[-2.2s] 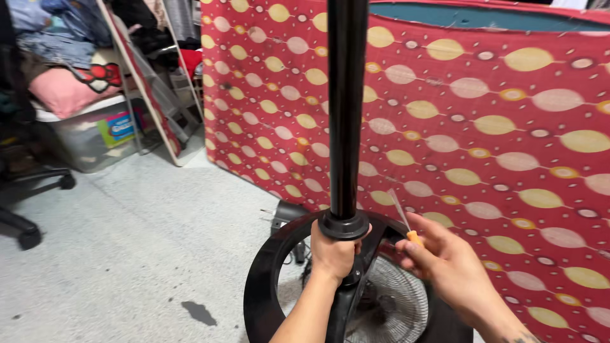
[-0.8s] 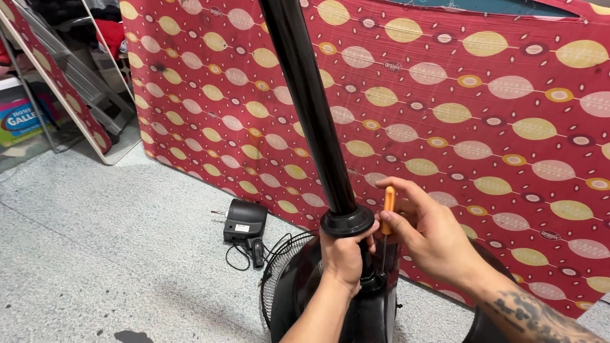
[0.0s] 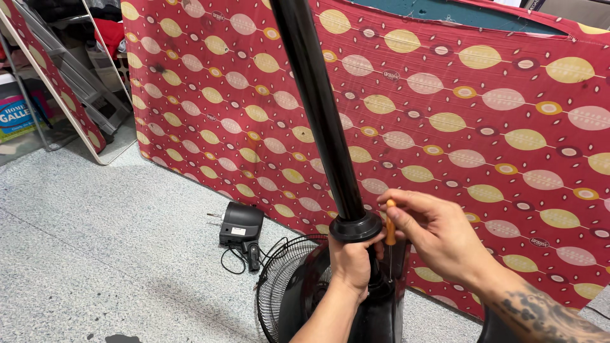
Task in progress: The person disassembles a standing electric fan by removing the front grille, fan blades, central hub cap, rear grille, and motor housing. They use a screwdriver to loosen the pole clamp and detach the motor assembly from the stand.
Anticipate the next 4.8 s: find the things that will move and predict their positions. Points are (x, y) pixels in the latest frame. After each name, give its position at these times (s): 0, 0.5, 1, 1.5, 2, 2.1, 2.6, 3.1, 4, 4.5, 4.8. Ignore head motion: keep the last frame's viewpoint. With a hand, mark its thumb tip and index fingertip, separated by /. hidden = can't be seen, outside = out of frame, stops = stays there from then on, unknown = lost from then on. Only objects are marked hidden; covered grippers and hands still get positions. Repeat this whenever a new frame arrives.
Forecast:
black fan stand with pole and base: (355, 220) (358, 225) (353, 223) (355, 223) (354, 224) (355, 223) (353, 222) (351, 221) (344, 216) (333, 208) (326, 199)
orange-handled screwdriver: (391, 233) (389, 235) (387, 237) (386, 233) (386, 238) (386, 238) (386, 237) (386, 234) (386, 228) (379, 218) (375, 210)
left hand: (380, 229)/(380, 226) (384, 238)/(381, 230) (379, 236)/(378, 222) (384, 239)/(376, 233) (381, 238)/(378, 231) (380, 239)/(379, 232) (380, 237)/(375, 231) (380, 235)/(373, 229) (373, 229)/(365, 222) (361, 218)/(354, 213) (354, 206)/(345, 201)
right hand: (392, 212)/(381, 199) (376, 210)/(383, 205) (375, 208)/(375, 205) (382, 210)/(375, 194) (381, 206)/(377, 203) (380, 209)/(377, 204) (376, 207)/(380, 200) (388, 207)/(380, 193) (387, 204)/(385, 191) (377, 195)/(381, 185) (376, 186)/(381, 177)

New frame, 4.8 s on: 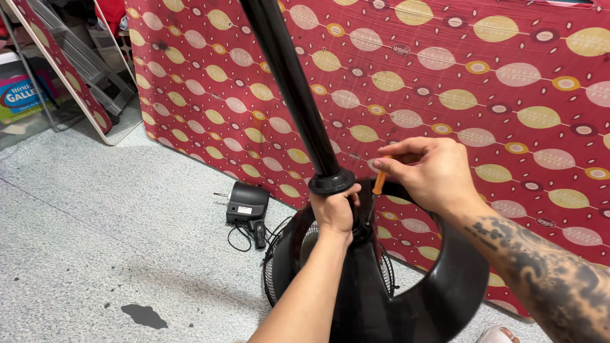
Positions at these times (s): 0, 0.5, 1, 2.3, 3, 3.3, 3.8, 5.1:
left hand: (357, 184)/(348, 180) (353, 184)/(346, 181) (353, 185)/(343, 178) (359, 189)/(349, 184) (363, 191)/(352, 187) stops
right hand: (380, 163)/(385, 155) (366, 163)/(357, 149) (365, 158)/(365, 147) (366, 161)/(364, 147) (372, 162)/(375, 153) (377, 161)/(375, 150) (376, 165)/(377, 156) (367, 166)/(367, 154)

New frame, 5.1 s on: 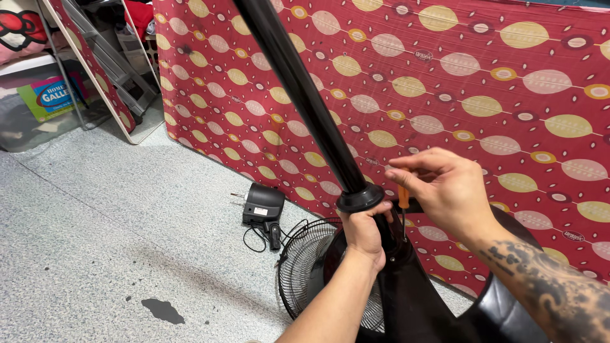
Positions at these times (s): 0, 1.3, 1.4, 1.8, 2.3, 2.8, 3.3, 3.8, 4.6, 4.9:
right hand: (391, 174)/(392, 162) (397, 174)/(386, 165) (390, 178)/(385, 168) (395, 181)/(396, 170) (406, 177)/(400, 166) (397, 180)/(400, 168) (398, 175)/(389, 163) (397, 177)/(401, 167) (392, 178)/(395, 164) (397, 176)/(396, 163)

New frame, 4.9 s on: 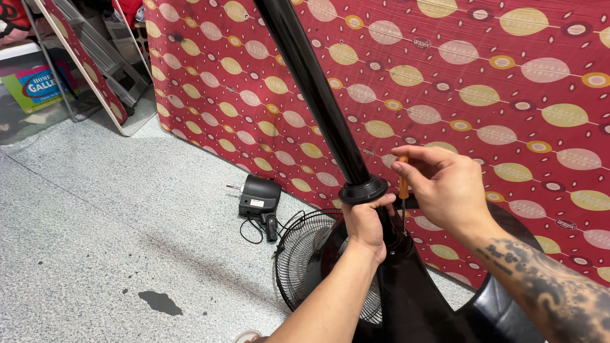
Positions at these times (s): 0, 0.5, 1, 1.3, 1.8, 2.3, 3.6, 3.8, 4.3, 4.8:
right hand: (397, 166)/(396, 153) (390, 165)/(391, 153) (397, 162)/(390, 153) (403, 160)/(393, 156) (400, 168)/(397, 156) (403, 168)/(405, 156) (409, 167)/(395, 153) (397, 172)/(392, 155) stops

